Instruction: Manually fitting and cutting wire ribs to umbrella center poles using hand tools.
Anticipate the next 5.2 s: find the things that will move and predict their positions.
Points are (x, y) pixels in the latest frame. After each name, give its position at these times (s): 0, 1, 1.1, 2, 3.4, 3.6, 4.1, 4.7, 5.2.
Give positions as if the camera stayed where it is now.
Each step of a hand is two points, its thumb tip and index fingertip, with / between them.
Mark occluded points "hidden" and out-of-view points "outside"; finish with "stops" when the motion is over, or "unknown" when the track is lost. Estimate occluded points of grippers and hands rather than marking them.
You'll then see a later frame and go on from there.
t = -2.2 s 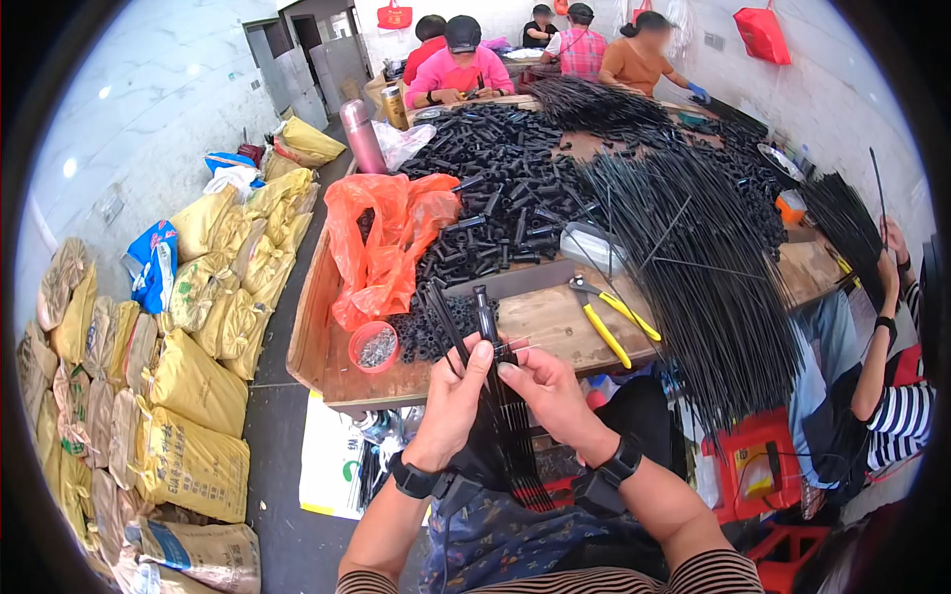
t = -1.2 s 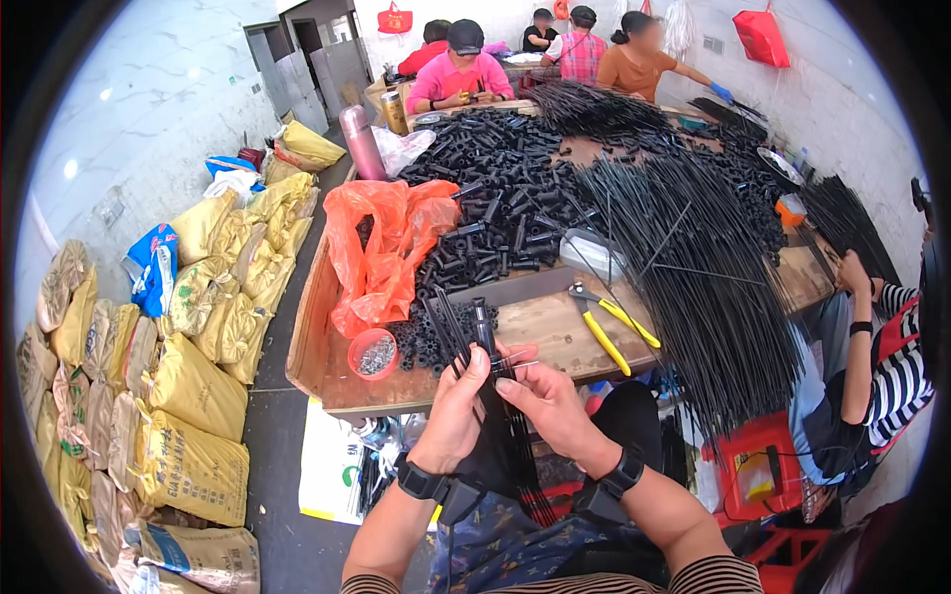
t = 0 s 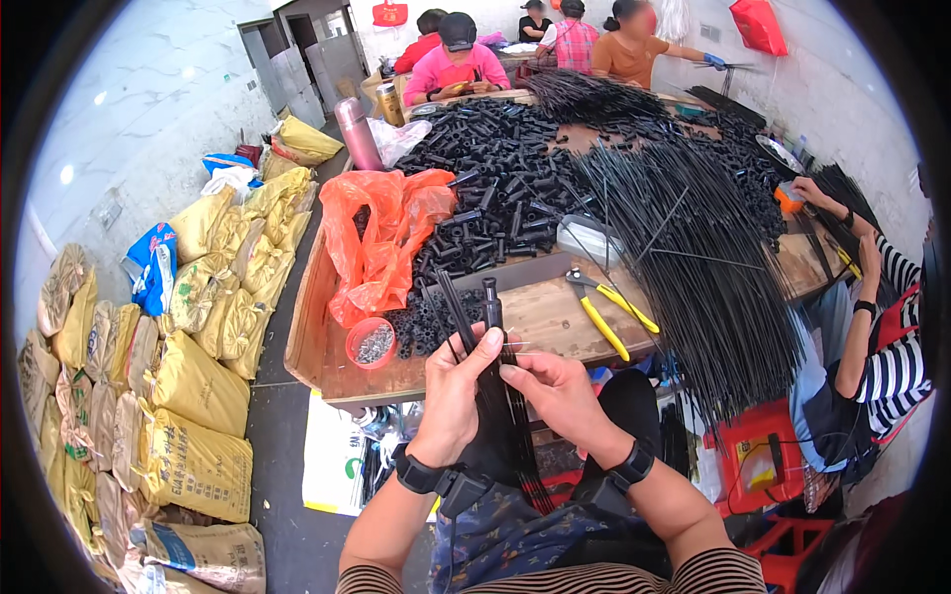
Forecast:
left hand: (489, 332)/(494, 331) (490, 332)/(513, 329) (481, 336)/(503, 334) (477, 340)/(503, 345) (480, 341)/(497, 346) (482, 341)/(498, 346) (477, 348)/(495, 349) (480, 352)/(498, 346) (472, 345)/(491, 341)
right hand: (506, 373)/(505, 378) (505, 369)/(500, 340) (505, 370)/(499, 342) (498, 374)/(497, 375) (510, 373)/(510, 368) (513, 376)/(517, 374) (511, 378)/(517, 376) (499, 381)/(502, 369) (488, 386)/(484, 365)

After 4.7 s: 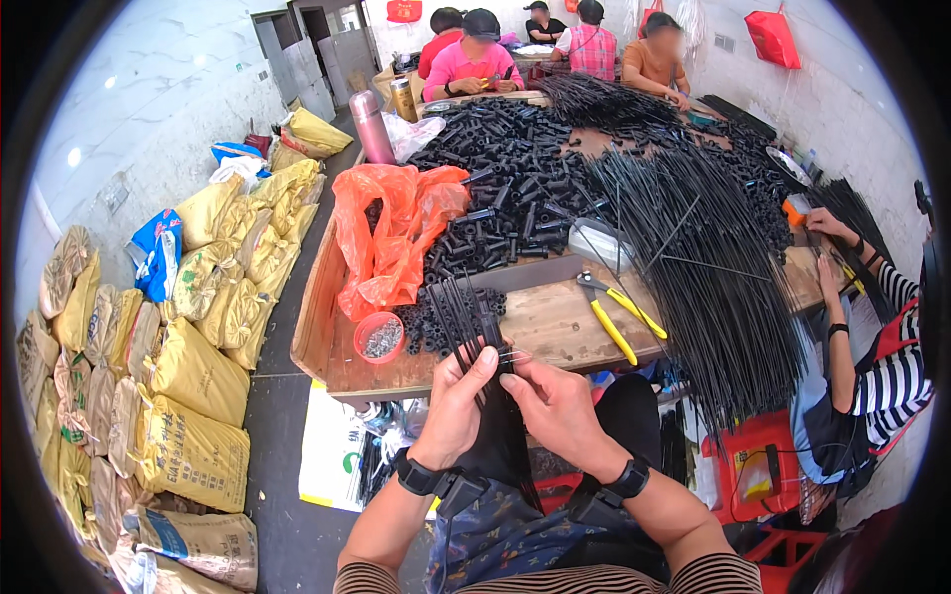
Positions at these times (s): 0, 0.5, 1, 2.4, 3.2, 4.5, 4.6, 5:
bundle of black umbrella ribs wired to a plastic runner: (493, 392) (490, 390) (492, 393) (514, 386) (513, 391) (504, 389) stops
left hand: (490, 351)/(508, 346) (482, 343)/(501, 341) (484, 349)/(509, 347) (513, 344)/(531, 345) (505, 350)/(527, 347) (505, 345)/(518, 343) (496, 347)/(513, 346) (498, 340)/(514, 343)
right hand: (508, 381)/(511, 368) (496, 386)/(493, 364) (502, 388)/(504, 378) (537, 388)/(523, 377) (530, 384)/(512, 353) (512, 413)/(515, 406) (516, 417)/(518, 406) (521, 365)/(526, 360)

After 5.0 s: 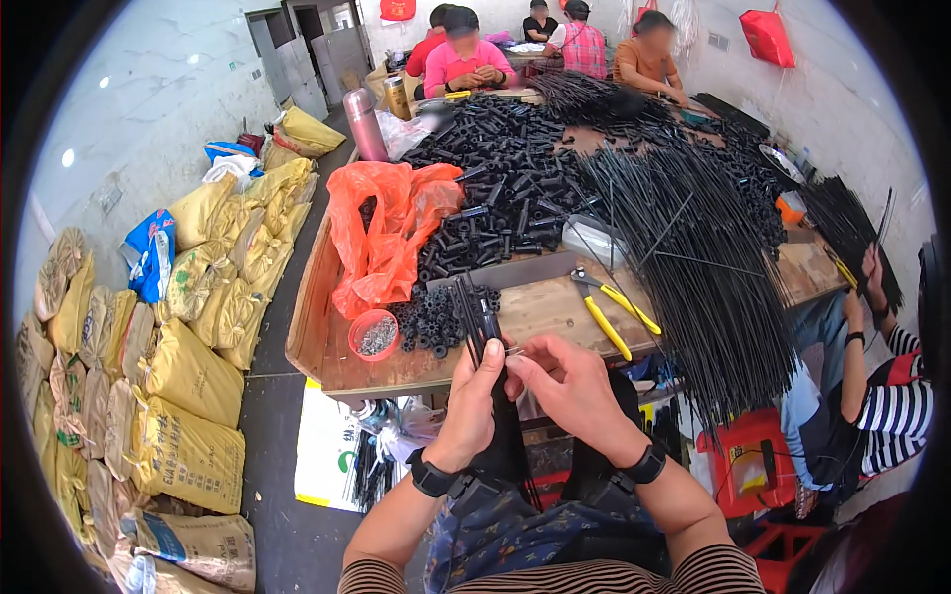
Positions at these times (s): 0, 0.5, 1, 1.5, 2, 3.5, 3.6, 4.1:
bundle of black umbrella ribs wired to a plastic runner: (498, 388) (511, 385) (523, 386) (512, 386) stops
yellow-handled cutting pliers: (608, 304) (608, 304) (608, 304) (608, 304) (608, 304) (601, 299) (598, 302) (588, 299)
left hand: (492, 339)/(509, 342) (508, 346)/(521, 351) (519, 334)/(526, 342) (506, 337)/(516, 345) (496, 340)/(513, 345) (508, 338)/(525, 345) (499, 340)/(517, 348) (507, 341)/(524, 347)
right hand: (516, 363)/(521, 358) (544, 356)/(535, 372) (549, 361)/(539, 365) (544, 370)/(536, 353) (542, 374)/(536, 354) (586, 324)/(603, 299) (586, 322)/(607, 300) (596, 312)/(602, 297)

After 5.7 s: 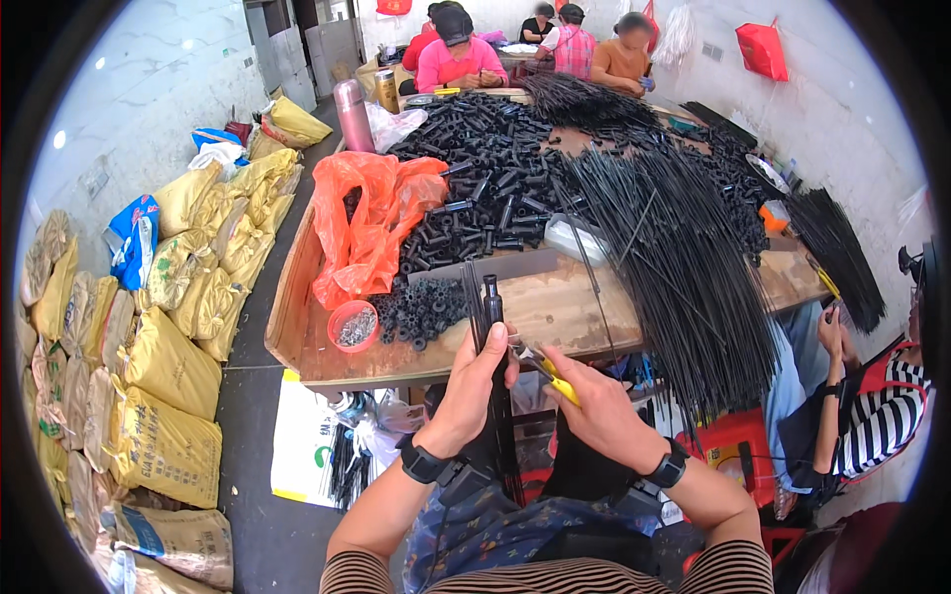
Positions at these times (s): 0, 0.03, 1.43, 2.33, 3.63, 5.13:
yellow-handled cutting pliers: (551, 374) (551, 373) (549, 396) (550, 362) (562, 386) (561, 385)
left hand: (498, 323)/(514, 330) (498, 323)/(515, 330) (483, 335)/(500, 343) (485, 332)/(500, 340) (492, 339)/(515, 354) (505, 341)/(511, 348)
right hand: (557, 392)/(551, 345) (556, 392)/(551, 345) (566, 409)/(554, 412) (590, 395)/(582, 337) (579, 396)/(592, 421) (579, 414)/(564, 378)

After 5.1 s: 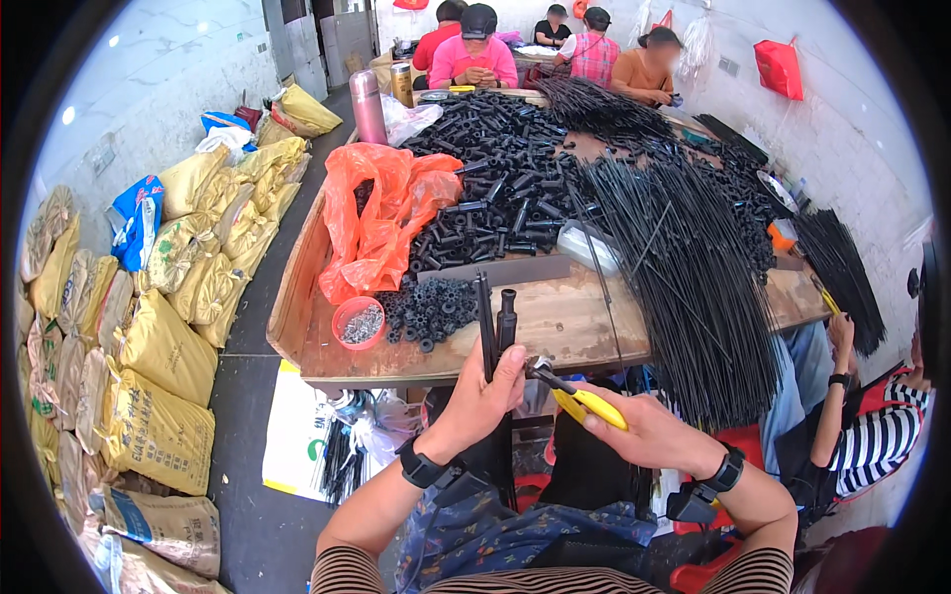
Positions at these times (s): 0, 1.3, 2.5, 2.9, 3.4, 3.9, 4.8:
bundle of black umbrella ribs wired to a plastic runner: (501, 389) (494, 384) (483, 384) (482, 386) (485, 385) (473, 385) (473, 388)
yellow-handled cutting pliers: (574, 396) (561, 405) (562, 390) (561, 388) (542, 414) (547, 391) (550, 388)
left hand: (518, 348)/(522, 355) (493, 334)/(515, 341) (464, 316)/(502, 356) (466, 319)/(498, 353) (476, 313)/(504, 355) (461, 314)/(491, 349) (462, 317)/(491, 344)
right hand: (587, 425)/(573, 388) (565, 466)/(552, 434) (593, 441)/(590, 367) (589, 424)/(590, 374) (545, 476)/(536, 461) (583, 431)/(583, 375) (581, 421)/(580, 371)

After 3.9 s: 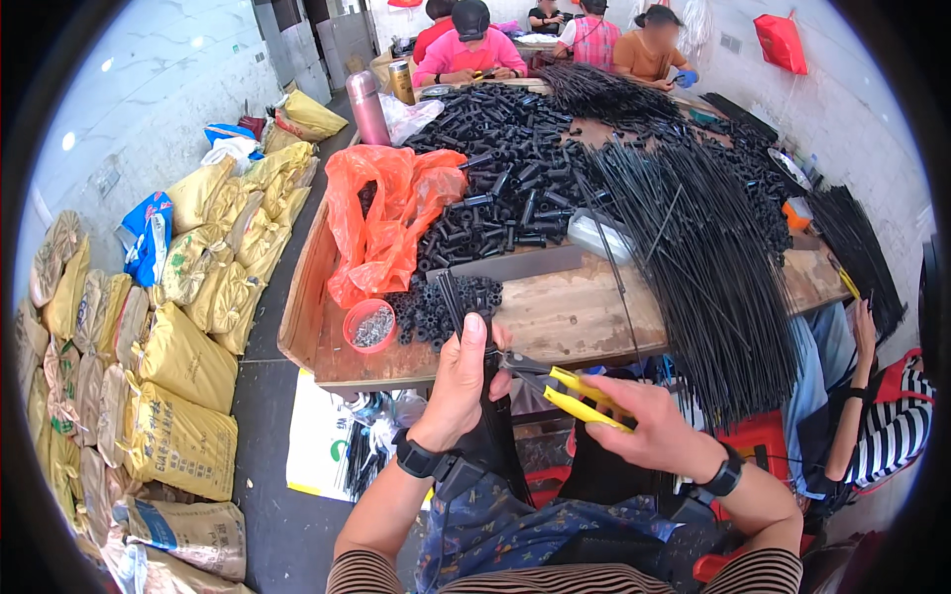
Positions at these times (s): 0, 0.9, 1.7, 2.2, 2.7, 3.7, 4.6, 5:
bundle of black umbrella ribs wired to a plastic runner: (484, 385) (485, 387) (494, 390) (499, 392) (492, 393) (393, 425) (391, 419) (397, 416)
yellow-handled cutting pliers: (560, 388) (562, 385) (560, 410) (566, 413) (553, 420) (423, 278) (370, 299) (381, 272)
left hand: (468, 313)/(501, 347) (469, 316)/(502, 341) (484, 323)/(521, 354) (487, 326)/(526, 359) (480, 327)/(522, 363) (352, 377)/(395, 393) (360, 374)/(395, 393) (367, 368)/(400, 388)
right hand: (598, 427)/(595, 371) (595, 418)/(593, 366) (594, 417)/(556, 425) (601, 421)/(558, 436) (575, 435)/(543, 452) (418, 320)/(424, 304) (385, 319)/(387, 297) (385, 316)/(389, 301)

